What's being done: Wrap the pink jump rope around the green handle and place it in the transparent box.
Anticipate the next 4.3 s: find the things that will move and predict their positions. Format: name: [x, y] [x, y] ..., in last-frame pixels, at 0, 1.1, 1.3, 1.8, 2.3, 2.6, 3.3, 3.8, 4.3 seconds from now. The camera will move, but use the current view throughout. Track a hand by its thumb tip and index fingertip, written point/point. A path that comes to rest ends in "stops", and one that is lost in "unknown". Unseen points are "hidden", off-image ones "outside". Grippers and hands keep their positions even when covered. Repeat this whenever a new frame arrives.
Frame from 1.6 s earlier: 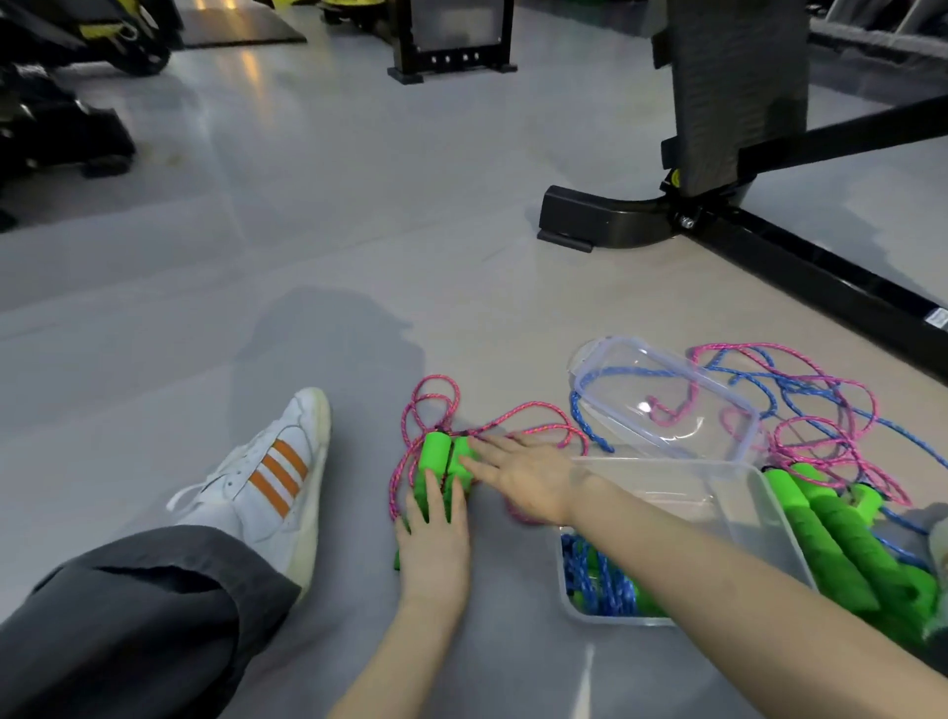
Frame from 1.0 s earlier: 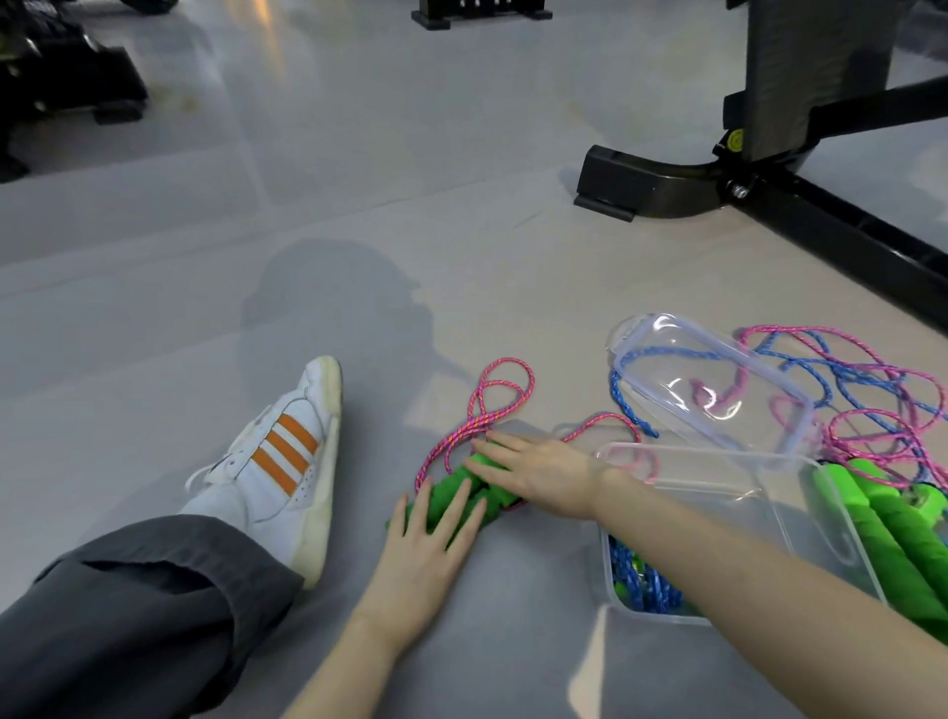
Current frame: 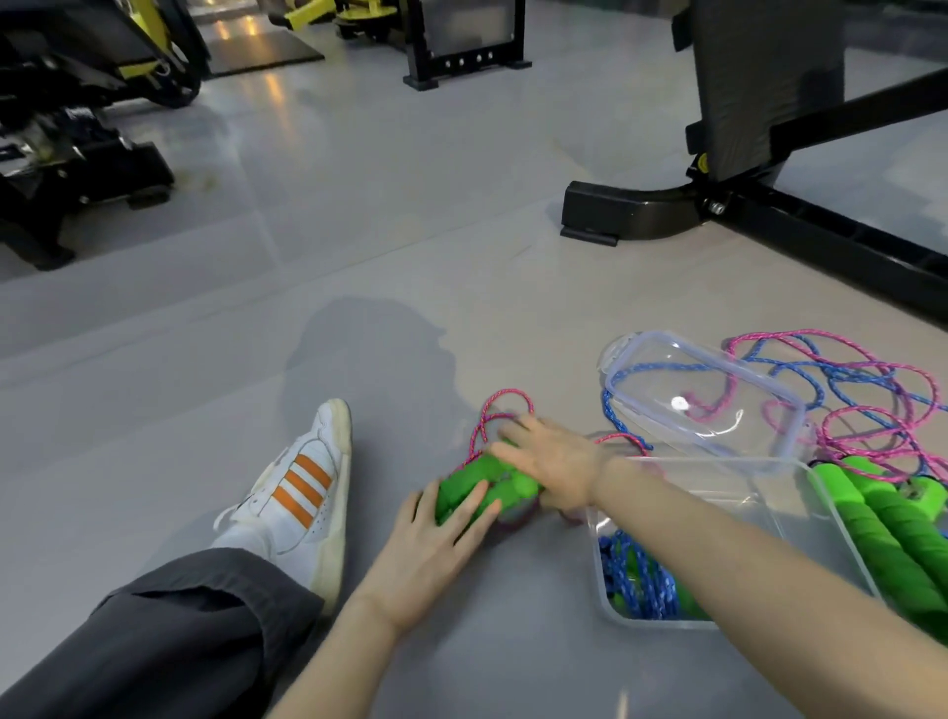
pink jump rope with green handles: [483, 488] [736, 299] [727, 330] [717, 351] [709, 349] [718, 306] [512, 218] [472, 227] [600, 201]
left hand: [447, 532]/[491, 495] [666, 355]/[748, 325] [678, 365]/[730, 353] [660, 374]/[713, 358] [658, 364]/[711, 351] [632, 334]/[689, 316] [456, 254]/[502, 226] [396, 279]/[451, 241] [496, 262]/[557, 222]
right hand: [539, 483]/[492, 445] [823, 346]/[759, 244] [810, 370]/[750, 282] [786, 381]/[726, 303] [769, 380]/[713, 297] [755, 344]/[823, 179] [761, 284]/[751, 301] outside outside

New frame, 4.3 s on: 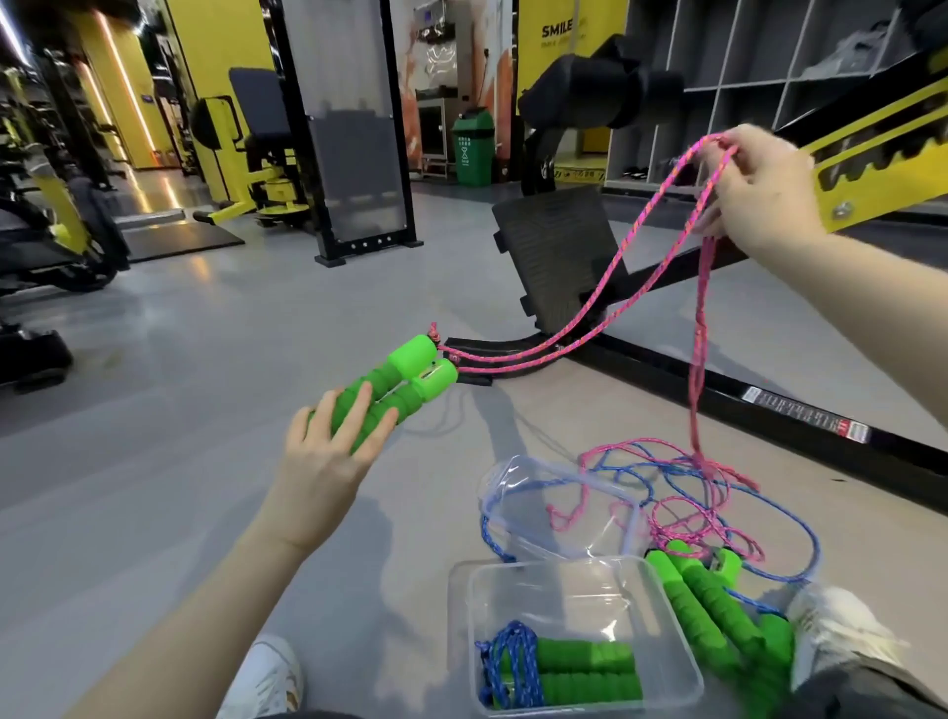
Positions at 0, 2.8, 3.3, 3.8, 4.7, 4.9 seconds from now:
pink jump rope with green handles: [396, 390] hidden [486, 340] [506, 328] [558, 443] [591, 440]

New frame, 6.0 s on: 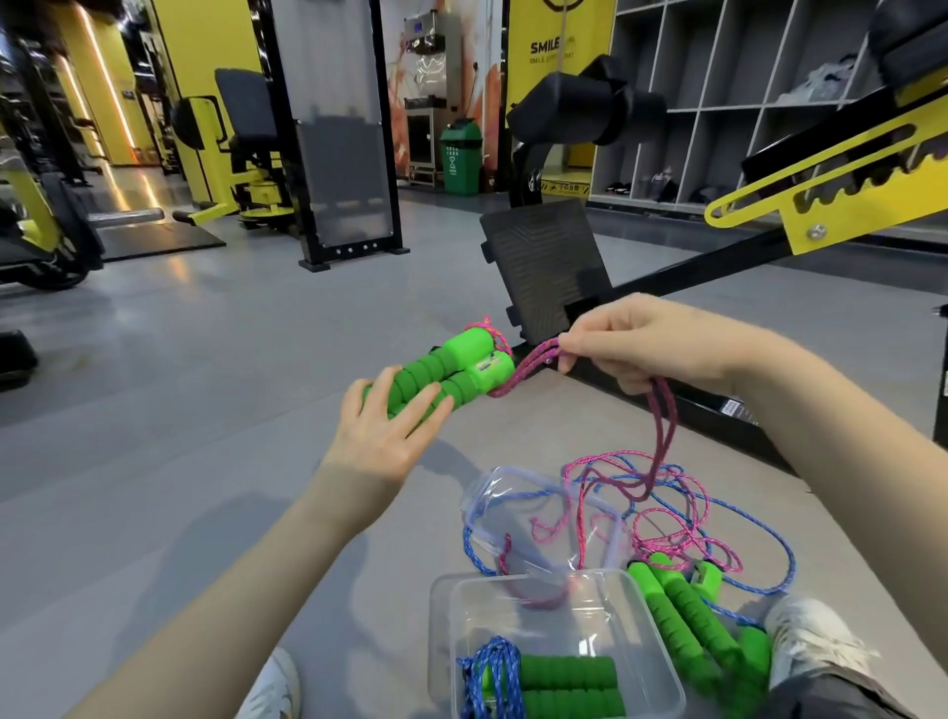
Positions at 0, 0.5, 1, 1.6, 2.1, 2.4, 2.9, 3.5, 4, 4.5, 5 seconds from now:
pink jump rope with green handles: [444, 375] [577, 440] [504, 344] [456, 375] [587, 438] [622, 401] [508, 363] [466, 390] [584, 446] [564, 385] [434, 345]
left hand: [396, 409]/[436, 388] [508, 468]/[555, 456] [439, 401]/[483, 358] [409, 413]/[452, 387] [527, 463]/[568, 451] [556, 437]/[595, 416] [441, 416]/[492, 373] [422, 424]/[456, 401] [528, 472]/[561, 461] [496, 420]/[546, 396] [390, 401]/[430, 352]
right hand: [554, 337]/[560, 373] [587, 326]/[620, 356] [570, 359]/[556, 391] [553, 344]/[563, 385] [613, 317]/[642, 357] [633, 347]/[597, 364] [567, 371]/[547, 385] [552, 385]/[562, 415] [596, 354]/[614, 371] [588, 381]/[617, 394] [533, 375]/[524, 413]

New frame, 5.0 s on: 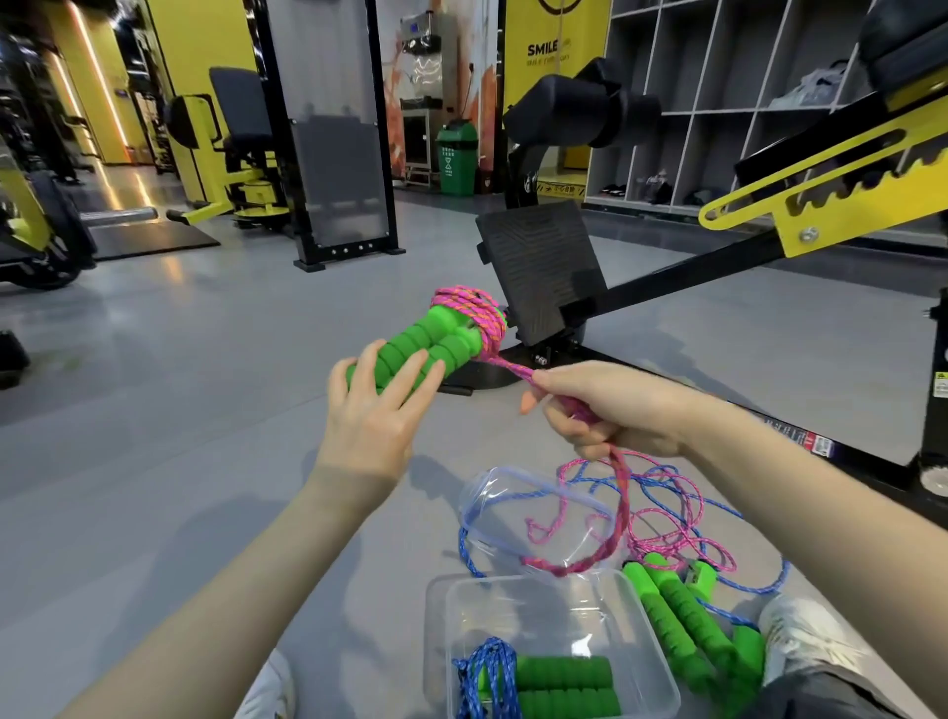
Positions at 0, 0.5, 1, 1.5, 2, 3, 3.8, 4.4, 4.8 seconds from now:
pink jump rope with green handles: [431, 345] [519, 432] [588, 408] [480, 366] [481, 390] [624, 430] [604, 447] [595, 449] [567, 424]
left hand: [386, 402]/[426, 353] [471, 452]/[508, 443] [505, 450]/[561, 425] [428, 417]/[470, 377] [431, 427]/[474, 402] [553, 464]/[595, 447] [550, 480]/[586, 464] [534, 480]/[569, 462] [497, 456]/[550, 439]
right hand: [529, 376]/[521, 414] [557, 341]/[580, 372] [592, 390]/[602, 389] [549, 401]/[535, 422] [554, 361]/[549, 369] [628, 353]/[620, 354] [622, 330]/[617, 326] [615, 375]/[609, 386] [600, 351]/[575, 340]

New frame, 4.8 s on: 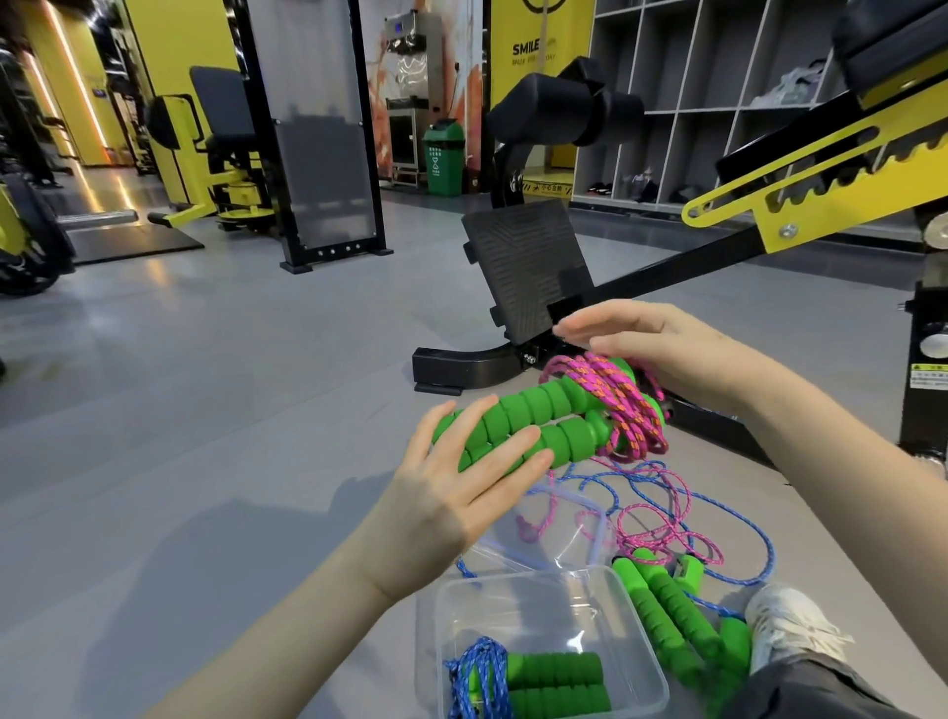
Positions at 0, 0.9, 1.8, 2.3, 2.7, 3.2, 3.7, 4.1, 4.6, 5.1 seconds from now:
pink jump rope with green handles: [551, 422] [451, 372] [585, 449] [584, 459] [555, 479] [535, 536] [534, 566] [533, 590] [541, 626] [544, 626]
left hand: [482, 455]/[534, 437] [403, 432]/[440, 385] [534, 479]/[567, 464] [527, 495]/[564, 476] [499, 509]/[534, 493] [488, 552]/[525, 547] [490, 580]/[524, 572] [489, 595]/[522, 592] [481, 616]/[528, 617] [499, 636]/[532, 618]
right hand: [583, 349]/[558, 338] [559, 383]/[559, 417] [577, 371]/[565, 363] [580, 394]/[568, 394] [581, 435]/[553, 396] [589, 584]/[539, 486] [584, 599]/[543, 519] [602, 642]/[548, 569] [615, 675]/[547, 597] [598, 643]/[544, 589]

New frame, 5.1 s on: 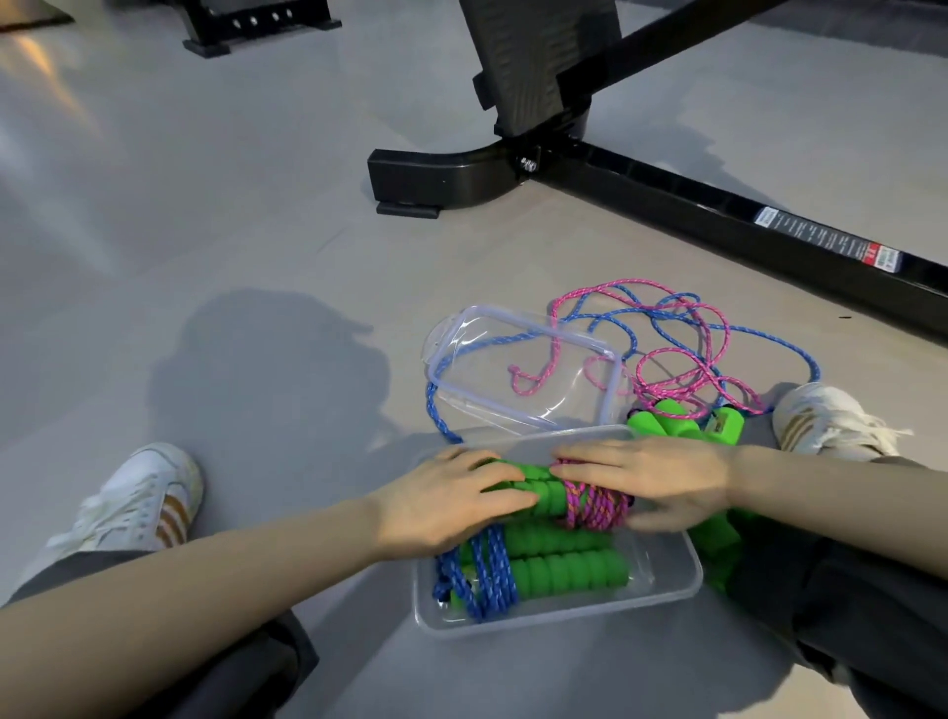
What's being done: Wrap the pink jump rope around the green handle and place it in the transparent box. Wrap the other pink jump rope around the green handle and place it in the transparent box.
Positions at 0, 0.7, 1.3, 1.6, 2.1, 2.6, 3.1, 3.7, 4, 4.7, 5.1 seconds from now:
pink jump rope with green handles: [545, 494] [534, 483] [527, 485] [526, 484] [527, 483] [500, 525] [480, 536] stops
pink jump rope with green handles: [652, 430] [652, 430] [652, 430] [652, 430] [652, 430] [652, 430] [652, 430] [685, 461] [663, 457] [654, 442] [667, 465]
blue jump rope with green handles: [714, 534] [714, 534] [714, 534] [714, 534] [714, 534] [714, 534] [714, 534] [714, 534] [766, 505] [739, 515] [790, 573]
left hand: [490, 511]/[531, 491] [534, 567]/[497, 550] [529, 590]/[532, 510] [511, 559]/[516, 486] [506, 569]/[513, 482] [499, 616]/[490, 515] [517, 641]/[471, 509] [721, 497]/[712, 447] [717, 483]/[668, 440] [648, 474]/[647, 409] [688, 564]/[656, 520]
right hand: [614, 516]/[548, 456] [580, 506]/[551, 458] [581, 530]/[561, 474] [590, 496]/[554, 463] [596, 511]/[557, 465] [553, 599]/[515, 507] [525, 611]/[494, 506] [761, 525]/[724, 466] [778, 509]/[726, 489] [758, 540]/[728, 514] [741, 475]/[707, 448]

